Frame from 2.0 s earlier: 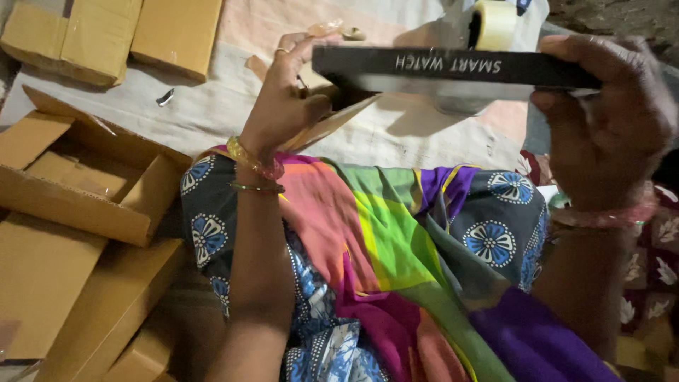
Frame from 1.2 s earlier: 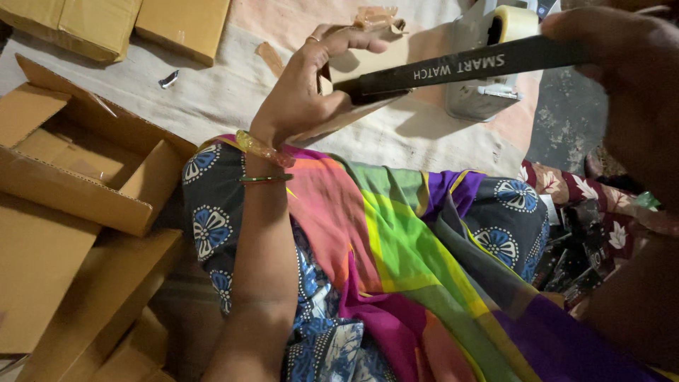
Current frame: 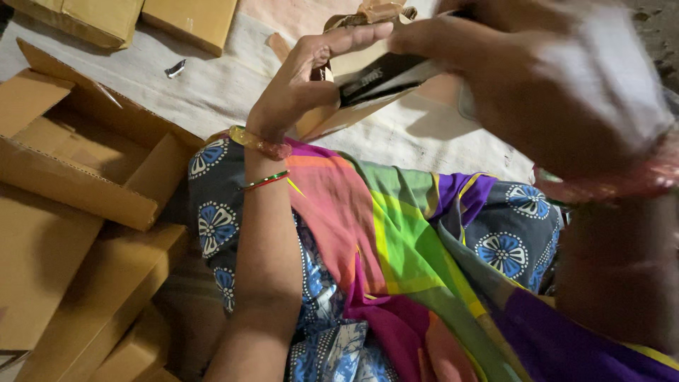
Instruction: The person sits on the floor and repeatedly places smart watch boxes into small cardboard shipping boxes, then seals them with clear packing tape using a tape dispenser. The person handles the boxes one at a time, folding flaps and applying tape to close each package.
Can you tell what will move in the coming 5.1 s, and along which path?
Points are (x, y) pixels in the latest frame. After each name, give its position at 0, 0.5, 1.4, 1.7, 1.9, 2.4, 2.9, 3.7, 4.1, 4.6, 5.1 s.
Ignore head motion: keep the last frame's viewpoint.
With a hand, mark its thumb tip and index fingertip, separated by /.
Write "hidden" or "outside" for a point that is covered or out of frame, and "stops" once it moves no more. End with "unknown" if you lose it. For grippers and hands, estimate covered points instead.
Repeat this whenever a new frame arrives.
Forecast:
black smart watch box: (390, 74) (349, 68) hidden hidden hidden hidden hidden hidden hidden hidden hidden
small brown cardboard shipping box: (352, 93) (343, 79) (336, 80) (338, 78) (338, 79) (337, 81) (333, 84) (341, 74) (337, 77) stops
left hand: (331, 98)/(386, 38) (298, 71)/(348, 13) (310, 58)/(324, 37) (324, 57)/(322, 34) (323, 54)/(323, 30) (321, 58)/(328, 50) (316, 62)/(327, 53) (318, 60)/(309, 22) (313, 59)/(313, 35) (314, 54)/(315, 37) (319, 56)/(322, 36)
right hand: (441, 77)/(418, 26) (431, 35)/(429, 12) (366, 57)/(367, 22) (364, 45)/(366, 12) (364, 42)/(366, 18) (373, 42)/(365, 31) (348, 87)/(358, 37) (372, 14)/(370, 6) (367, 27)/(364, 16) (356, 43)/(354, 15) (359, 40)/(355, 20)

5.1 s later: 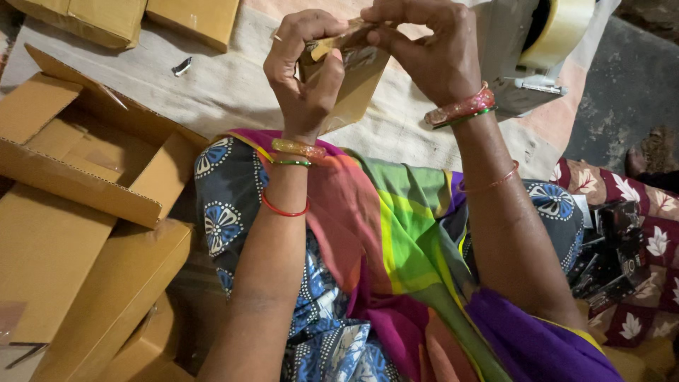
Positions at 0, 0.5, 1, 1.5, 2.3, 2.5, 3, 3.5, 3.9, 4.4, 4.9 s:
small brown cardboard shipping box: (348, 76) (347, 75) (347, 78) (356, 76) (357, 72) (359, 69) (361, 68) (356, 79) (351, 80) stops
strip of clear tape: hidden hidden hidden hidden hidden hidden (540, 89) (536, 103) (535, 100) (533, 99) (508, 96)
left hand: (332, 53)/(336, 32) (319, 59)/(332, 30) (318, 67)/(337, 49) (347, 42)/(327, 56) (344, 46)/(329, 49) (345, 44)/(327, 49) (343, 40)/(326, 43) (342, 45)/(331, 44) (340, 46)/(331, 44) (336, 45)/(327, 45) (336, 50)/(329, 53)
right hand: (377, 35)/(373, 12) (376, 50)/(373, 18) (386, 40)/(376, 22) (387, 63)/(371, 41) (552, 88)/(564, 90) (548, 76)/(545, 87) (557, 103)/(554, 110) (529, 109)/(535, 118) (527, 110)/(537, 118) (518, 114)/(522, 121) (524, 109)/(531, 104)

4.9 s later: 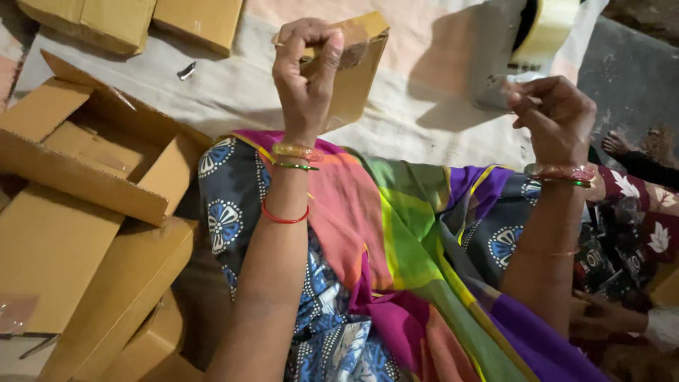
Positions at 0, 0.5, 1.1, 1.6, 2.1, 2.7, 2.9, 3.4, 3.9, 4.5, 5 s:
small brown cardboard shipping box: (347, 68) (347, 82) (353, 85) (353, 91) (356, 93) (382, 107) (375, 101) (375, 86) (378, 82) (375, 75) (372, 78)
strip of clear tape: (501, 85) (351, 71) hidden hidden hidden hidden hidden hidden hidden hidden hidden
left hand: (336, 38)/(330, 41) (325, 56)/(345, 53) (356, 63)/(342, 54) (322, 53)/(333, 34) (370, 79)/(322, 36) (337, 80)/(320, 87) (324, 86)/(306, 81) (342, 64)/(315, 57) (327, 49)/(316, 40) (325, 52)/(313, 39) (305, 43)/(305, 39)
right hand: (516, 97)/(523, 92) (370, 93)/(381, 89) (355, 65)/outside (346, 80)/(336, 58) (359, 82)/(360, 64) (440, 119)/(442, 106) (431, 100)/(433, 82) (426, 95)/(432, 75) (418, 97)/(441, 72) (427, 83)/(441, 61) (440, 74)/(430, 72)

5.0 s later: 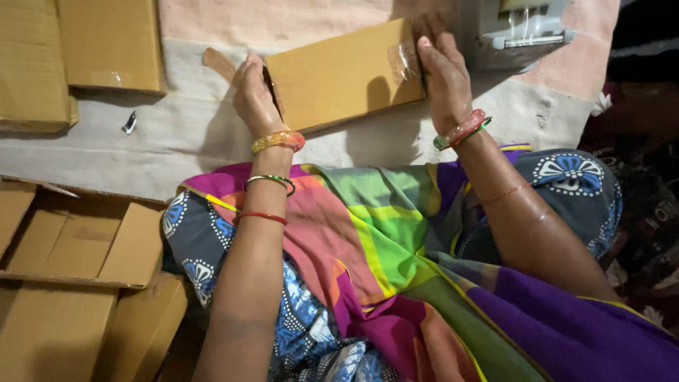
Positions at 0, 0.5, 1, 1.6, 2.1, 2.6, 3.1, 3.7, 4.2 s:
small brown cardboard shipping box: (343, 76) (343, 87) (351, 87) (340, 91) (347, 88) (345, 88) (333, 96) (347, 95) (341, 100)
left hand: (253, 67)/(257, 55) (286, 81)/(263, 66) (265, 70)/(270, 58) (270, 73)/(273, 65) (239, 69)/(254, 60) (271, 71)/(282, 84) (233, 73)/(243, 69) (256, 79)/(269, 77) (296, 104)/(264, 65)
right hand: (425, 48)/(419, 36) (401, 79)/(428, 31) (444, 54)/(430, 27) (354, 96)/(400, 35) (288, 116)/(295, 63) (385, 83)/(427, 32) (409, 56)/(413, 31) (278, 146)/(270, 95) (391, 102)/(401, 51)

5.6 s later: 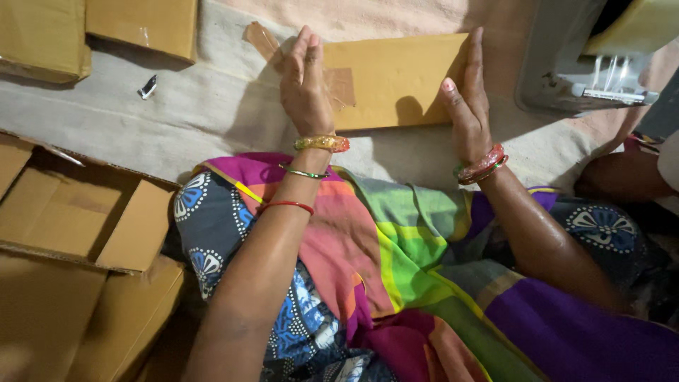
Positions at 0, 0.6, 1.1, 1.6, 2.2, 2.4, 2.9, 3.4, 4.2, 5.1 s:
small brown cardboard shipping box: (393, 83) (387, 77) (390, 75) (391, 49) (400, 56) (393, 63) (393, 64) (390, 60) (400, 60) (391, 64)
left hand: (311, 44)/(306, 28) (286, 28)/(296, 17) (294, 29)/(302, 38) (261, 22)/(282, 15) (300, 31)/(315, 48) (299, 36)/(311, 36) (329, 34)/(324, 37) (323, 19)/(326, 30) (291, 14)/(304, 17) (267, 12)/(280, 4)
right hand: (445, 86)/(478, 31) (367, 87)/(404, 32) (409, 72)/(468, 20) (552, 51)/(499, 39) (318, 103)/(318, 50) (378, 66)/(407, 5) (463, 45)/(488, 6) (470, 50)/(477, 19) (314, 98)/(323, 37) (474, 47)/(486, 17)

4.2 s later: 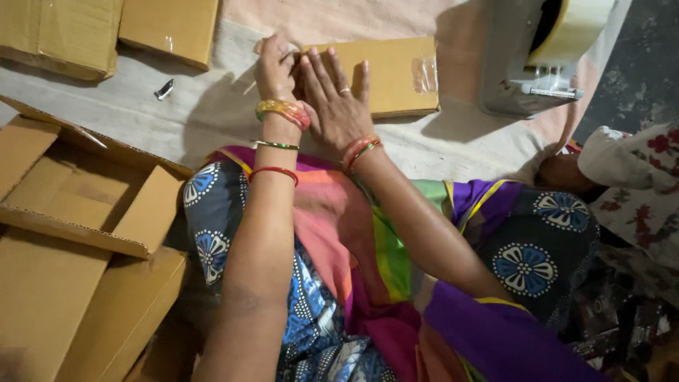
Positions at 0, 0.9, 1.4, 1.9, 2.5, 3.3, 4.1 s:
small brown cardboard shipping box: (371, 79) (365, 80) (371, 77) (362, 83) (365, 93) stops
left hand: (278, 39)/(288, 43) (259, 34)/(269, 30) (275, 37)/(284, 41) (283, 41)/(291, 38) (296, 50)/(298, 72) (293, 52)/(298, 72) (302, 47)/(306, 51)
right hand: (299, 107)/(308, 55) (431, 64)/(438, 44) (315, 100)/(331, 47) (412, 44)/(428, 21) (417, 95)/(433, 74) (406, 81)/(429, 42) (411, 90)/(434, 51)

